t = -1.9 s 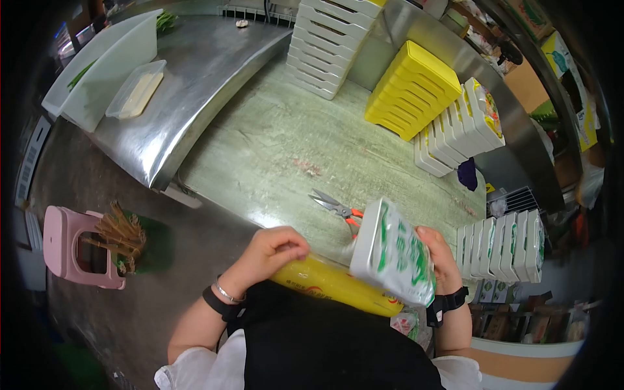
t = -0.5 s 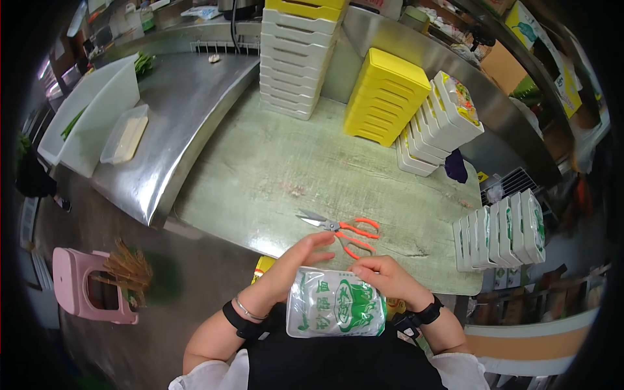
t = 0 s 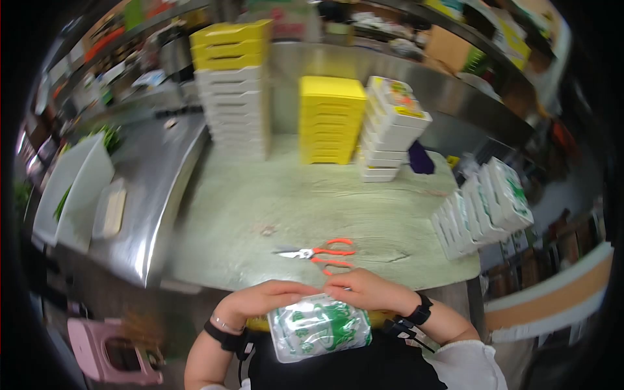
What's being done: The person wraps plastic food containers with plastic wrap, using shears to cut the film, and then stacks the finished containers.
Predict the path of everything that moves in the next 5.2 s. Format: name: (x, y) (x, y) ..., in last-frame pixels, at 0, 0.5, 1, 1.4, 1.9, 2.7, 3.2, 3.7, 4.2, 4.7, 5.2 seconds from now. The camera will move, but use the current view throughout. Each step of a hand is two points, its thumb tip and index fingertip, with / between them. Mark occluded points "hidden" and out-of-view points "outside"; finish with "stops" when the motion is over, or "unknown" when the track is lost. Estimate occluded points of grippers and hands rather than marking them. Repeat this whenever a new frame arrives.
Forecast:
wrapped white container with green-printed packet: (319, 328) (458, 227) (518, 182) stops
yellow roll of plastic wrap: (317, 321) (317, 321) (317, 321) (328, 312) (335, 313) (325, 311) (328, 316) (350, 284) (209, 133) (178, 134) (181, 143)
orange-handled shears: (318, 254) (318, 254) (318, 254) (318, 254) (318, 254) (351, 220) (395, 212) stops
left hand: (300, 298)/(314, 294) (279, 303)/(281, 274) (271, 303)/(267, 280) (257, 304)/(264, 281) (267, 293)/(270, 287) (257, 313)/(260, 312) (272, 324)/(265, 305) (247, 269)/(237, 245) (217, 258)/(206, 243) (220, 257)/(209, 243) (223, 259)/(210, 241)
right hand: (329, 294)/(328, 296) (504, 226)/(491, 215) (541, 189)/(533, 188) (541, 187)/(529, 194) (553, 193)/(551, 185) (364, 239)/(363, 219) (339, 323)/(331, 287) (374, 327)/(364, 271) (203, 178)/(218, 135) (180, 171)/(199, 129) (334, 267)/(328, 244)

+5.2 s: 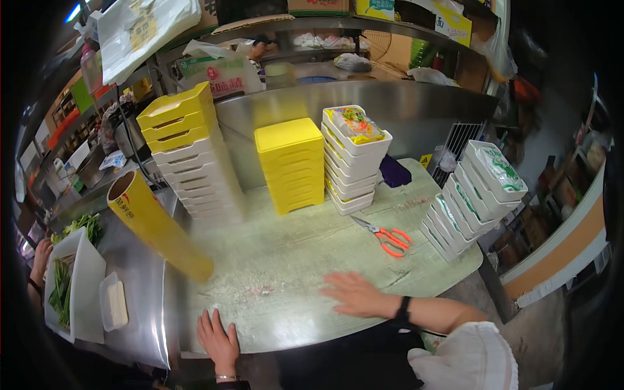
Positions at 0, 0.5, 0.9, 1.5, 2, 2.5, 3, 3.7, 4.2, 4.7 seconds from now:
wrapped white container with green-printed packet: (495, 172) (495, 172) (495, 172) (495, 172) (495, 172) (488, 183) (494, 207) (428, 237) (323, 226) (358, 204)
stack of wrapped white containers: (461, 214) (461, 214) (461, 214) (461, 214) (461, 214) (462, 224) (458, 249) (391, 280) (318, 278) (314, 266)
left hand: (232, 327)/(214, 314) (232, 326)/(215, 312) (231, 328)/(215, 311) (289, 293)/(283, 274) (426, 260)/(417, 245) (440, 237)/(427, 228) (437, 260)/(429, 252) (359, 302)/(353, 283) (296, 305)/(291, 288) (288, 318)/(266, 284)
right hand: (337, 308)/(325, 290) (386, 293)/(385, 271) (383, 290)/(382, 270) (507, 249)/(500, 246) unknown

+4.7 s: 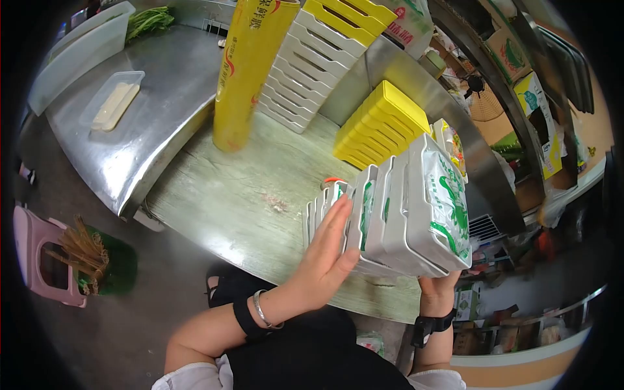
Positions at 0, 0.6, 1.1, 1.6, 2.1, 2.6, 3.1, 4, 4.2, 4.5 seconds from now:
wrapped white container with green-printed packet: (441, 205) (445, 207) (450, 206) (480, 208) (443, 202) (439, 203) (438, 202) (437, 201) (438, 201) (447, 210)
stack of wrapped white containers: (369, 222) (368, 220) (370, 221) (386, 217) (366, 218) (364, 218) (362, 218) (361, 218) (362, 218) (369, 221)
left hand: (358, 253)/(346, 205) (379, 262)/(373, 206) (381, 266)/(374, 206) (399, 274)/(407, 209) (378, 271)/(374, 212) (375, 267)/(367, 210) (378, 265)/(360, 201) (364, 238)/(345, 194) (366, 236)/(349, 196) (380, 243)/(363, 200)
right hand: (460, 238)/(439, 220) (463, 234)/(443, 213) (468, 241)/(451, 221) (477, 229)/(452, 208) (468, 233)/(443, 217) (465, 232)/(438, 215) (477, 216)/(444, 196) (460, 224)/(436, 205) (438, 224)/(416, 204) (435, 222)/(420, 198)

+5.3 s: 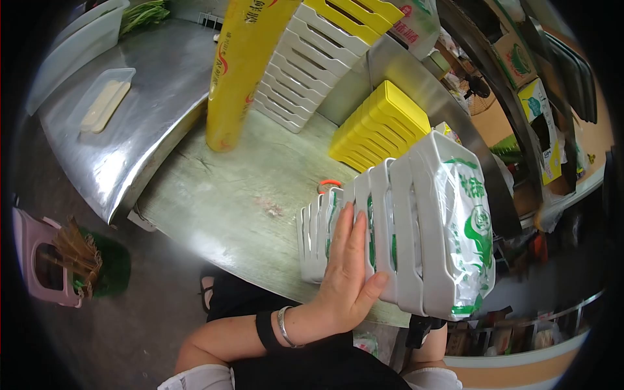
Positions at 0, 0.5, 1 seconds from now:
wrapped white container with green-printed packet: (458, 226) (437, 213) (438, 219)
stack of wrapped white containers: (369, 236) (356, 233) (354, 234)
left hand: (384, 274)/(360, 216) (371, 262)/(346, 216) (347, 246)/(332, 207)
right hand: (450, 237)/(437, 212) (421, 236)/(412, 207) (404, 237)/(402, 215)

